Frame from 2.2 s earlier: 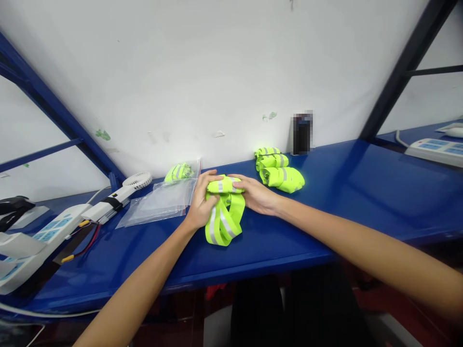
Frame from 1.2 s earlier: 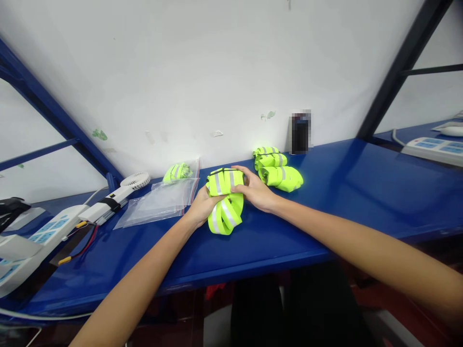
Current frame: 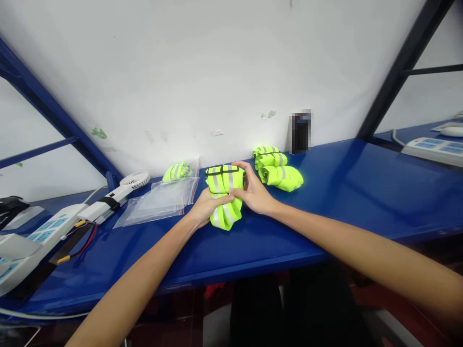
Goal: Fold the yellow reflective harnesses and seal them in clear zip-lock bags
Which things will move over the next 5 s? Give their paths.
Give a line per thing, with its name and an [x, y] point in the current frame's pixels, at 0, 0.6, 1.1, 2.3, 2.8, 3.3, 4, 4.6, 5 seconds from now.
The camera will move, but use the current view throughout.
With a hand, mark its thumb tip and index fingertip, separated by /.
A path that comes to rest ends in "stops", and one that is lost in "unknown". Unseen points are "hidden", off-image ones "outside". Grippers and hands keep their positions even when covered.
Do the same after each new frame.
yellow reflective harness: [225, 193] [225, 192] [221, 196] [228, 185] [230, 179] [235, 179] [233, 179] [234, 178] [232, 184]
clear zip-lock bag: [165, 197] [165, 197] [165, 197] [165, 197] [165, 197] [169, 197] [202, 189] [204, 186] [193, 184]
left hand: [235, 198]/[233, 186] [231, 196]/[232, 186] [216, 191]/[226, 184] [230, 198]/[212, 167] [229, 192]/[221, 171] [202, 213]/[204, 183] [227, 205]/[211, 167] [228, 199]/[211, 161] [225, 198]/[222, 171]
right hand: [231, 191]/[232, 166] [235, 191]/[227, 174] [241, 193]/[222, 181] [228, 184]/[234, 173] [230, 185]/[233, 170] [234, 180]/[239, 166] [236, 177]/[227, 171] [237, 177]/[234, 168] [233, 181]/[234, 172]

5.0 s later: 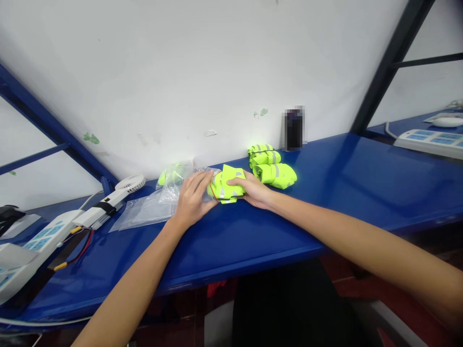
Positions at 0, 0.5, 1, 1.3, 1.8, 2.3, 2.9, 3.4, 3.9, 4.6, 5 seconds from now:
yellow reflective harness: [226, 184] [229, 185] [226, 185] [226, 187] [227, 185] [225, 187] [217, 193] [198, 196] [198, 203] [214, 223] [216, 223]
clear zip-lock bag: [185, 187] [187, 187] [187, 189] [189, 190] [193, 190] [193, 192] [194, 195] [199, 198] [198, 204] [211, 224] [213, 224]
left hand: [220, 198]/[215, 172] [225, 200]/[222, 173] [224, 198]/[217, 173] [226, 198]/[217, 173] [231, 200]/[221, 173] [231, 201]/[222, 173] [230, 201]/[225, 180] [238, 206]/[239, 183] [227, 208]/[231, 186] [216, 196]/[222, 188] [218, 198]/[223, 203]
right hand: [227, 182]/[228, 172] [226, 184]/[227, 174] [227, 184]/[225, 172] [228, 185]/[227, 175] [224, 184]/[224, 173] [228, 182]/[225, 171] [223, 191]/[229, 180] [228, 196]/[225, 181] [221, 197]/[229, 194] [226, 186]/[226, 186] [227, 199]/[232, 197]

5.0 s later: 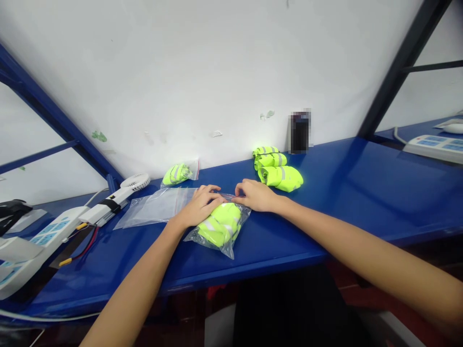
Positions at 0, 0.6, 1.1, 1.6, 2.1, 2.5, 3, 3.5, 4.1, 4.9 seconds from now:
yellow reflective harness: [220, 224] [220, 223] [222, 234] [222, 236] [222, 236] [221, 236] [221, 236] [221, 237] [220, 236] [219, 234]
clear zip-lock bag: [218, 225] [219, 224] [222, 234] [222, 235] [222, 235] [222, 234] [222, 235] [222, 235] [221, 234] [218, 232]
left hand: [223, 199]/[227, 204] [221, 197]/[223, 184] [224, 192]/[222, 197] [227, 193]/[226, 199] [226, 193]/[226, 197] [226, 192]/[222, 200] [229, 197]/[228, 198] [229, 196]/[227, 199] [228, 196]/[226, 198] [226, 196]/[224, 198]

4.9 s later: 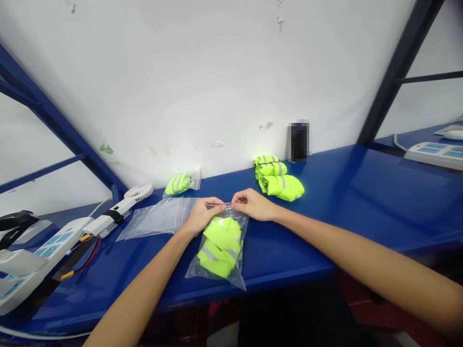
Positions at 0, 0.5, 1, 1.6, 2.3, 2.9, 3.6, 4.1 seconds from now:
yellow reflective harness: [221, 246] [221, 247] [213, 241] [214, 239] [209, 226] [224, 172] [209, 174] [210, 174]
clear zip-lock bag: [220, 244] [220, 245] [214, 236] [214, 236] [210, 225] [225, 173] [210, 174] [213, 176]
left hand: [228, 207]/[225, 208] [230, 209]/[228, 211] [213, 200]/[212, 204] [214, 202]/[212, 204] [200, 193]/[203, 192] [199, 199]/[196, 192] [196, 192]/[197, 189] [214, 202]/[228, 200]
right hand: [233, 207]/[234, 212] [232, 207]/[235, 213] [236, 200]/[248, 205] [241, 210]/[226, 199] [230, 233]/[214, 212] [229, 179]/[232, 174] [224, 182]/[222, 175] [287, 187]/[285, 184]

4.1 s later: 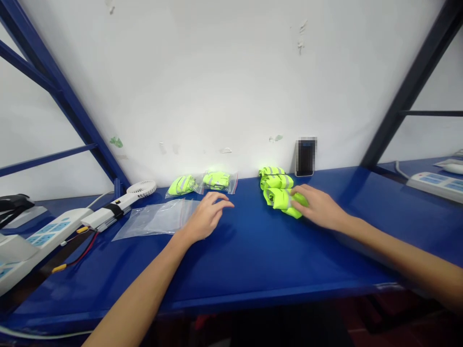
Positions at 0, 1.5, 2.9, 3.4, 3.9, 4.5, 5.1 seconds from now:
yellow reflective harness: [286, 201] [240, 224] [248, 264] [248, 255] [247, 267] [247, 263] [248, 262]
left hand: [220, 207]/[234, 206] [232, 221]/[237, 196] [224, 210]/[226, 187] [232, 225]/[237, 192] [224, 203]/[222, 189] [237, 221]/[227, 188] [229, 204]/[229, 197]
right hand: [293, 200]/[291, 197] [247, 206]/[246, 209] [247, 218]/[239, 203] [246, 201]/[245, 209] [243, 219]/[241, 210] [251, 198]/[248, 200] [243, 199]/[241, 210]

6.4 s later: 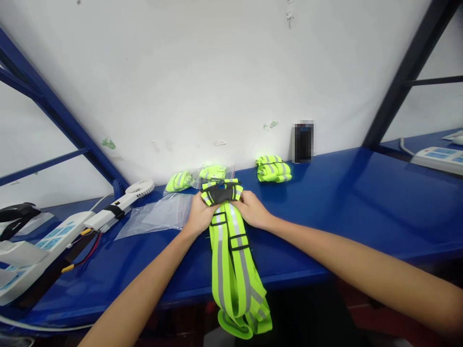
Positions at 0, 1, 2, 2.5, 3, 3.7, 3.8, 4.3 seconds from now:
yellow reflective harness: [233, 253] [236, 252] [235, 254] [235, 257] [234, 258] [247, 253] stops
left hand: [226, 201]/[221, 192] [223, 200]/[223, 192] [211, 186]/[222, 184] [219, 194]/[218, 191] [219, 197]/[224, 196] [228, 201]/[223, 188] stops
right hand: [229, 200]/[229, 206] [229, 192]/[227, 202] [230, 199]/[224, 185] [232, 198]/[231, 177] [231, 203]/[230, 176] [234, 194]/[233, 171] [234, 194]/[234, 171] [234, 193]/[234, 177]

